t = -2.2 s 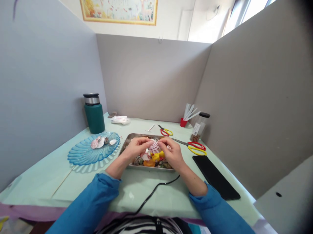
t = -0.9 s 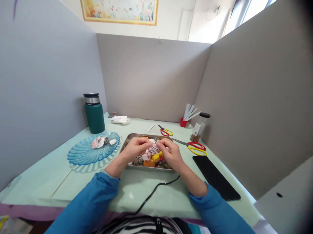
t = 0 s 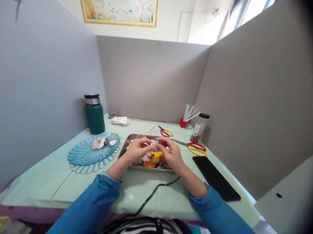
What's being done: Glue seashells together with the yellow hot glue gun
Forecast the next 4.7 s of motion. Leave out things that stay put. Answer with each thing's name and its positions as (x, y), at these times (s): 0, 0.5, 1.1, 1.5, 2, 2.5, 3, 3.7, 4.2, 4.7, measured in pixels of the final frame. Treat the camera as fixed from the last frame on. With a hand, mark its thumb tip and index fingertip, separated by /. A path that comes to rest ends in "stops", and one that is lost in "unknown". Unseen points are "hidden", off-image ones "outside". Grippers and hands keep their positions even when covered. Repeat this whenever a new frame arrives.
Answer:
pink and white scallop shell piece: (154, 146) (155, 143) (156, 142) (156, 141) (156, 139) (154, 142) (152, 140) (151, 147) (150, 146) (142, 138)
left hand: (156, 146)/(155, 145) (154, 143)/(154, 143) (154, 144)/(154, 143) (154, 145)/(154, 144) (153, 143)/(153, 136) (151, 141)/(150, 138) (154, 143)/(149, 139) (155, 146)/(155, 142) (154, 144)/(154, 142) (145, 134)/(144, 136)
right hand: (159, 145)/(157, 141) (158, 145)/(158, 141) (159, 143)/(157, 142) (160, 143)/(157, 140) (162, 145)/(159, 140) (160, 149)/(157, 136) (157, 145)/(159, 150) (158, 144)/(158, 148) (155, 147)/(156, 147) (163, 156)/(161, 151)

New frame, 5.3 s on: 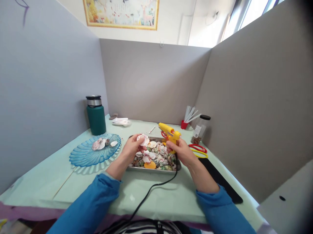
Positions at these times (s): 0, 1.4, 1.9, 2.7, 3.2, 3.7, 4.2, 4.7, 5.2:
yellow hot glue gun: (170, 133) (161, 143) (161, 143) (161, 144) (161, 143) (161, 143) (161, 143) (161, 144) (160, 149)
right hand: (166, 141)/(164, 139) (158, 149)/(159, 149) (158, 149)/(159, 148) (158, 150)/(157, 146) (158, 149)/(159, 147) (158, 149)/(160, 148) (159, 149)/(160, 148) (158, 149)/(160, 149) (162, 155)/(161, 148)

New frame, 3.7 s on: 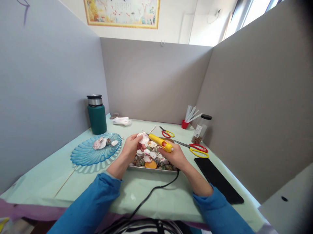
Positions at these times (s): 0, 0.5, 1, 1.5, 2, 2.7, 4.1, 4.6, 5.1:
pink and white scallop shell piece: (144, 138) (144, 139) (145, 140) (141, 138) (151, 143) (153, 148) (152, 151) (154, 147) (152, 147)
yellow hot glue gun: (162, 143) (162, 143) (162, 143) (162, 148) (158, 157) stops
left hand: (146, 136)/(145, 139) (146, 136)/(145, 139) (148, 136)/(147, 139) (144, 134)/(143, 137) (151, 140)/(149, 141) (151, 139)/(154, 143) (151, 141)/(152, 149) (154, 145)/(154, 143) (153, 143)/(151, 144)
right hand: (159, 148)/(160, 148) (159, 148)/(161, 148) (159, 149)/(160, 148) (162, 154)/(162, 147) (160, 147)/(159, 147) (160, 145)/(159, 149) (159, 147)/(156, 148) (159, 145)/(157, 145) (157, 148)/(155, 145)

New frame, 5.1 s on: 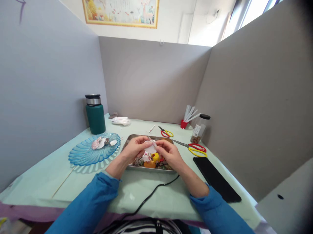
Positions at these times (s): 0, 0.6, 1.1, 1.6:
pink and white scallop shell piece: (151, 147) (151, 148) (156, 142) (158, 139)
left hand: (152, 142)/(150, 143) (151, 139)/(150, 144) (151, 139)/(151, 144) (122, 108)/(121, 105)
right hand: (156, 147)/(154, 145) (156, 146)/(155, 146) (161, 141)/(159, 141) (162, 135)/(161, 137)

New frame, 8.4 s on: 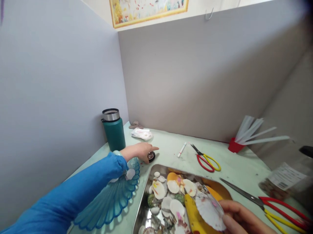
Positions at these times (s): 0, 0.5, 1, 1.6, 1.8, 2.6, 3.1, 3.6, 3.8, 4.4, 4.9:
pink and white scallop shell piece: hidden hidden (207, 212) (203, 213) (208, 227) (188, 230) outside outside outside outside outside
black bottle lid: (151, 156) (115, 102) (109, 109) stops
left hand: (148, 164)/(159, 149) (122, 107)/(113, 95) (114, 113)/(99, 105) (186, 163)/(184, 154) (221, 205)/(209, 191) (198, 227)/(193, 213) outside/(194, 229) (197, 229)/(192, 223) (197, 229)/(196, 222) (198, 233)/(192, 230) outside/(195, 219)

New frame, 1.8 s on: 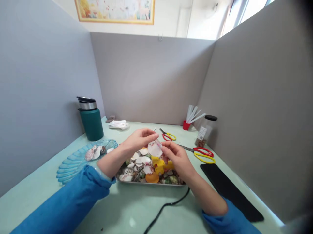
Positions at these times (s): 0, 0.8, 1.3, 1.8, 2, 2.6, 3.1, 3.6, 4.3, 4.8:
pink and white scallop shell piece: (156, 149) (147, 155) (146, 159) (147, 159) (147, 158) (148, 161) (150, 160) stops
left hand: (159, 135)/(158, 137) (150, 149)/(150, 149) (149, 152)/(150, 154) (150, 151)/(150, 153) (150, 150)/(152, 152) (150, 150)/(149, 154) (151, 151)/(151, 150) (151, 153)/(148, 153) (152, 154)/(151, 154) (152, 153)/(151, 155)
right hand: (163, 147)/(160, 147) (156, 151)/(155, 152) (155, 155)/(151, 154) (156, 155)/(152, 153) (155, 157)/(151, 154) (155, 158)/(152, 158) (158, 154)/(155, 160) (155, 157)/(153, 156) stops

